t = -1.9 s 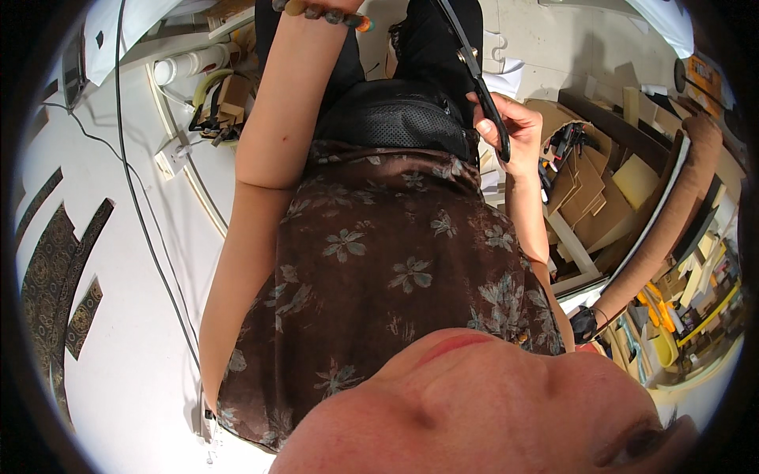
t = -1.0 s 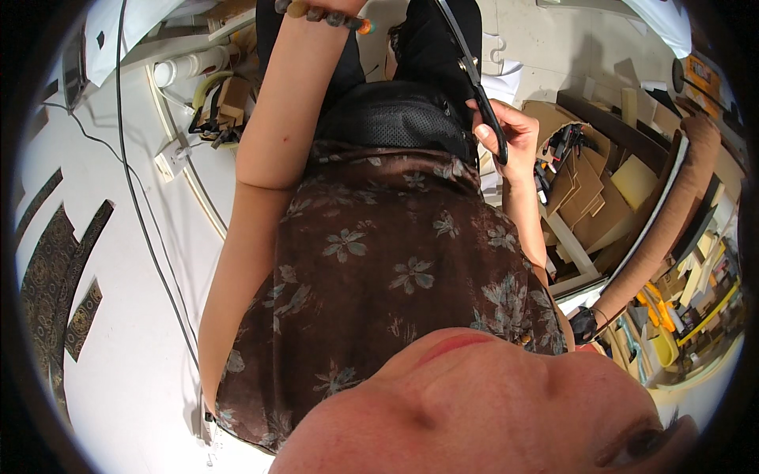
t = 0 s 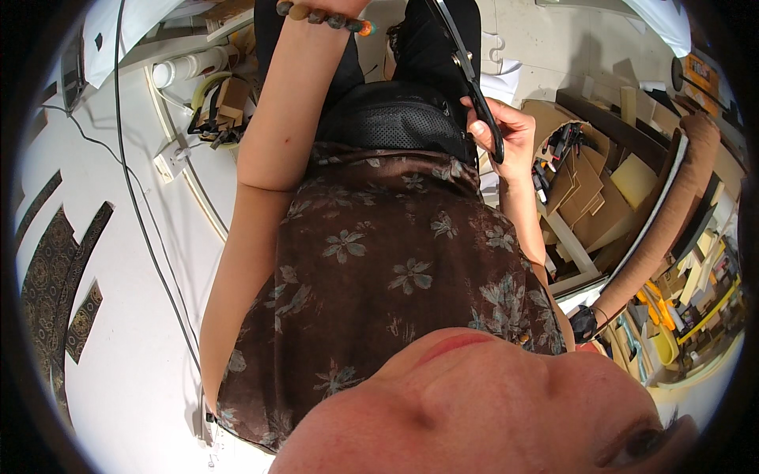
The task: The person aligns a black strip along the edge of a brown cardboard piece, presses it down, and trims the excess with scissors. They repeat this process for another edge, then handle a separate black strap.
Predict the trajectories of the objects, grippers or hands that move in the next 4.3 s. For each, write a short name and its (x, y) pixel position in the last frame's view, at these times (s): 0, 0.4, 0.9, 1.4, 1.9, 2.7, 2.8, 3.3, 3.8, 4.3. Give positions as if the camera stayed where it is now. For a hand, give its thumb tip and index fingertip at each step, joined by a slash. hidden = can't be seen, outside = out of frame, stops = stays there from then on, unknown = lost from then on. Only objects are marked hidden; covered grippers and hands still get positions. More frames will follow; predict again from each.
black scissors: (465, 64) (469, 63) (473, 63) (473, 63) (473, 63) (474, 63) (473, 63) outside hidden hidden
brown cardboard piece with black edging: hidden hidden hidden hidden hidden hidden hidden outside hidden (515, 117)
left hand: outside outside outside outside outside outside outside outside outside (457, 126)/(496, 107)

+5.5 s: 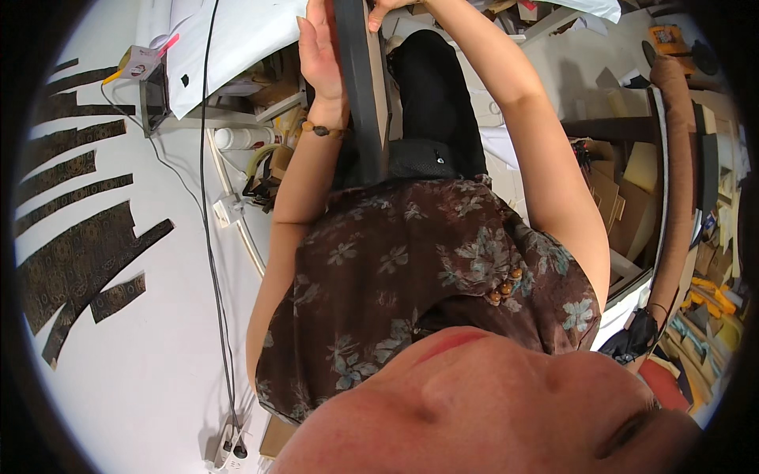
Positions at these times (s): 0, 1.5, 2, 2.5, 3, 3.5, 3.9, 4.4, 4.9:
brown cardboard piece with black edging: (364, 83) (372, 73) (370, 71) (371, 67) (371, 65) (373, 67) stops
left hand: (293, 20)/outside (358, 26)/(357, 10) (354, 15)/outside (356, 19)/outside (357, 13)/outside (355, 15)/outside (352, 13)/outside (352, 12)/outside (358, 18)/outside
right hand: (373, 35)/(340, 21) (372, 18)/(377, 9) (374, 11)/(372, 2) (374, 7)/outside (373, 6)/outside (373, 7)/outside (372, 10)/(370, 3) (372, 11)/(369, 6) (371, 11)/outside

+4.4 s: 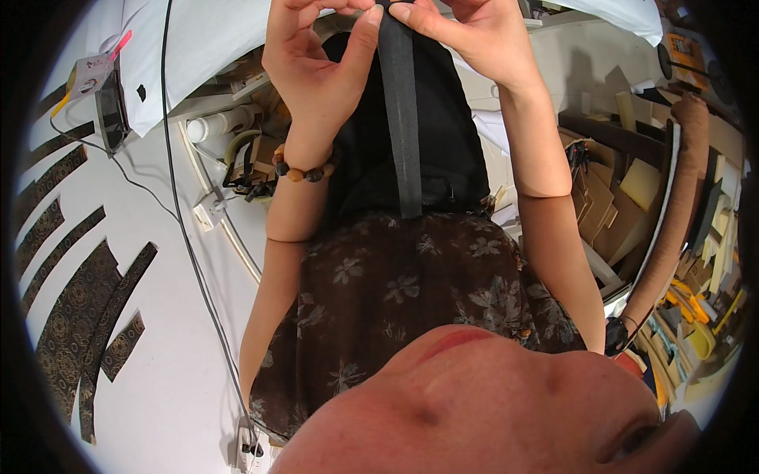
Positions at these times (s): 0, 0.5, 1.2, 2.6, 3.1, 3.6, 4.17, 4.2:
brown cardboard piece with black edging: (401, 104) (403, 104) (403, 100) (384, 105) (277, 51) hidden hidden hidden
left hand: (373, 14)/outside (382, 24)/outside (381, 10)/outside (364, 93)/(373, 70) unknown
right hand: (401, 14)/(397, 5) (401, 15)/outside (408, 1)/outside (383, 52)/(345, 30) unknown

